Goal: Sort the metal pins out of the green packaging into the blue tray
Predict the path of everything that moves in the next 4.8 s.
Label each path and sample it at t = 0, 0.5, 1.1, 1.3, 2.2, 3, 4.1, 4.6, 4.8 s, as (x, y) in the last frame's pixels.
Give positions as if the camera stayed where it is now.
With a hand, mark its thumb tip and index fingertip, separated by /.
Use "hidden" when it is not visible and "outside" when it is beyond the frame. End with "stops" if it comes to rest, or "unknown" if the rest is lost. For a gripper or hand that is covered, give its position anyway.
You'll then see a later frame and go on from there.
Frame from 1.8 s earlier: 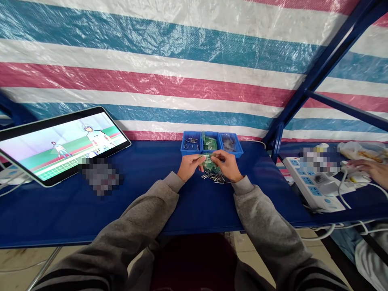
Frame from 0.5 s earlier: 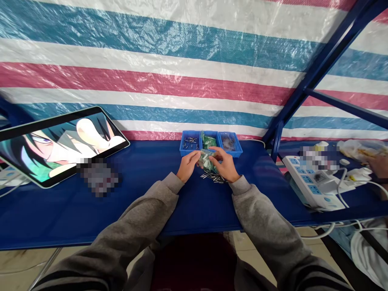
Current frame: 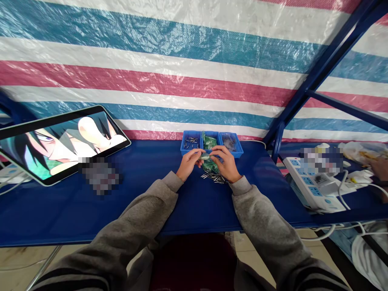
small green plastic bag: (206, 155) (206, 155) (207, 154) (204, 153) (205, 156) (207, 143) (210, 145) hidden hidden
left hand: (203, 152)/(205, 153) (206, 159)/(205, 150) (207, 157)/(205, 154) (204, 154)/(199, 145) (201, 150)/(200, 162) (200, 151)/(202, 154) (207, 148)/(210, 149) (205, 166)/(208, 163) (204, 162)/(207, 155)
right hand: (212, 156)/(209, 157) (214, 155)/(208, 153) (212, 155)/(211, 153) (211, 158)/(208, 153) (208, 160)/(210, 161) (220, 151)/(218, 150) (221, 160)/(218, 156) (221, 161)/(217, 162) (218, 156)/(216, 158)

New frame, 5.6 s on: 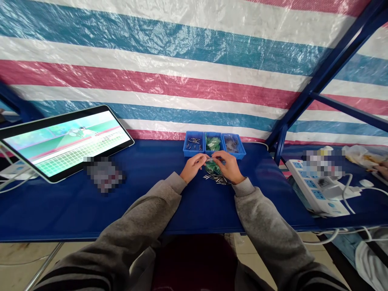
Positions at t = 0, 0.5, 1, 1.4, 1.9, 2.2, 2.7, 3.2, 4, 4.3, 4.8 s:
right hand: (213, 158)/(210, 160) (211, 160)/(208, 154) (213, 157)/(211, 158) (215, 157)/(210, 151) (213, 156)/(212, 155) (215, 158)/(210, 151) (214, 155)/(213, 157) (213, 158)/(211, 158) (211, 159)/(210, 160) (214, 158)/(207, 152) (212, 157)/(210, 154)

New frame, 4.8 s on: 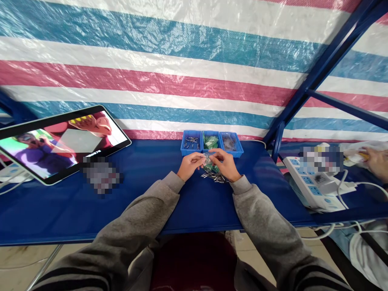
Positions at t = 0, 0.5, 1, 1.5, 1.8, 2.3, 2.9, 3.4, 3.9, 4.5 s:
small clear plastic bag: (207, 160) (195, 143) (206, 163) (228, 147) (230, 143) (230, 143) hidden hidden hidden hidden
left hand: (207, 159)/(205, 158) (194, 143)/(194, 143) (204, 161)/(205, 155) (209, 174)/(206, 172) (205, 165)/(209, 162) (205, 168)/(209, 165) (202, 157)/(204, 157) (207, 158)/(202, 150) (207, 160)/(206, 158) (204, 154)/(205, 155)
right hand: (210, 157)/(207, 153) (215, 154)/(210, 152) (207, 162)/(210, 165) (226, 146)/(226, 146) (211, 166)/(209, 162) (211, 166)/(209, 162) (208, 159)/(208, 155) (215, 153)/(210, 147) (210, 158)/(210, 159) (210, 156)/(209, 157)

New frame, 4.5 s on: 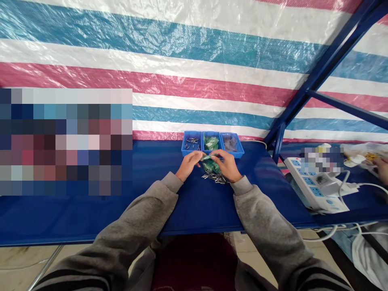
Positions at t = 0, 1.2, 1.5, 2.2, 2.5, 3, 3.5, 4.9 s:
small green plastic bag: (207, 157) (207, 152) (206, 156) (206, 159) (206, 141) (214, 143) hidden hidden
left hand: (204, 155)/(206, 155) (202, 154)/(204, 150) (205, 157)/(202, 148) (206, 158)/(200, 165) (202, 140)/(202, 141) (214, 142)/(211, 146) (209, 169)/(208, 168) (199, 161)/(199, 163)
right hand: (211, 156)/(209, 157) (213, 155)/(211, 156) (213, 154)/(208, 153) (209, 159)/(215, 166) (217, 150)/(215, 155) (216, 152)/(214, 157) (215, 163)/(217, 164) (210, 163)/(210, 161)

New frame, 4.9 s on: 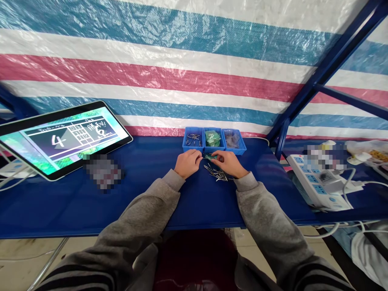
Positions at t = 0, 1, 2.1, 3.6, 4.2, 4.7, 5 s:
left hand: (201, 157)/(200, 160) (208, 156)/(207, 155) (206, 154)/(207, 155) (208, 156)/(208, 154) (209, 154)/(209, 155) (210, 157)/(213, 157) (210, 158)/(210, 153)
right hand: (211, 160)/(211, 158) (213, 153)/(213, 155) (213, 155)/(212, 157) (214, 154)/(214, 161) (211, 157)/(211, 159) (217, 152)/(213, 152) (210, 159)/(209, 159)

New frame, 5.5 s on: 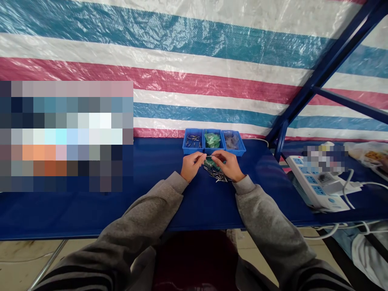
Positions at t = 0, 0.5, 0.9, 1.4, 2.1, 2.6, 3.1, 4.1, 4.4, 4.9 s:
metal pin: (209, 156) (199, 150) hidden hidden hidden hidden hidden hidden hidden hidden
small green plastic bag: hidden hidden (213, 161) (212, 159) (209, 154) stops
left hand: (207, 156)/(207, 162) (199, 152)/(201, 151) (209, 166)/(209, 162) (208, 162)/(210, 157) (208, 155)/(201, 148) (211, 159)/(208, 160) (208, 155)/(203, 152) (205, 150)/(207, 158) (213, 161)/(211, 151) (211, 158)/(205, 160)
right hand: (212, 157)/(211, 158) (217, 153)/(217, 157) (214, 168)/(214, 160) (219, 157)/(214, 156) (218, 154)/(213, 146) (216, 155)/(213, 154) (217, 157)/(210, 151) (215, 154)/(213, 155) (217, 153)/(214, 148) (215, 154)/(215, 155)

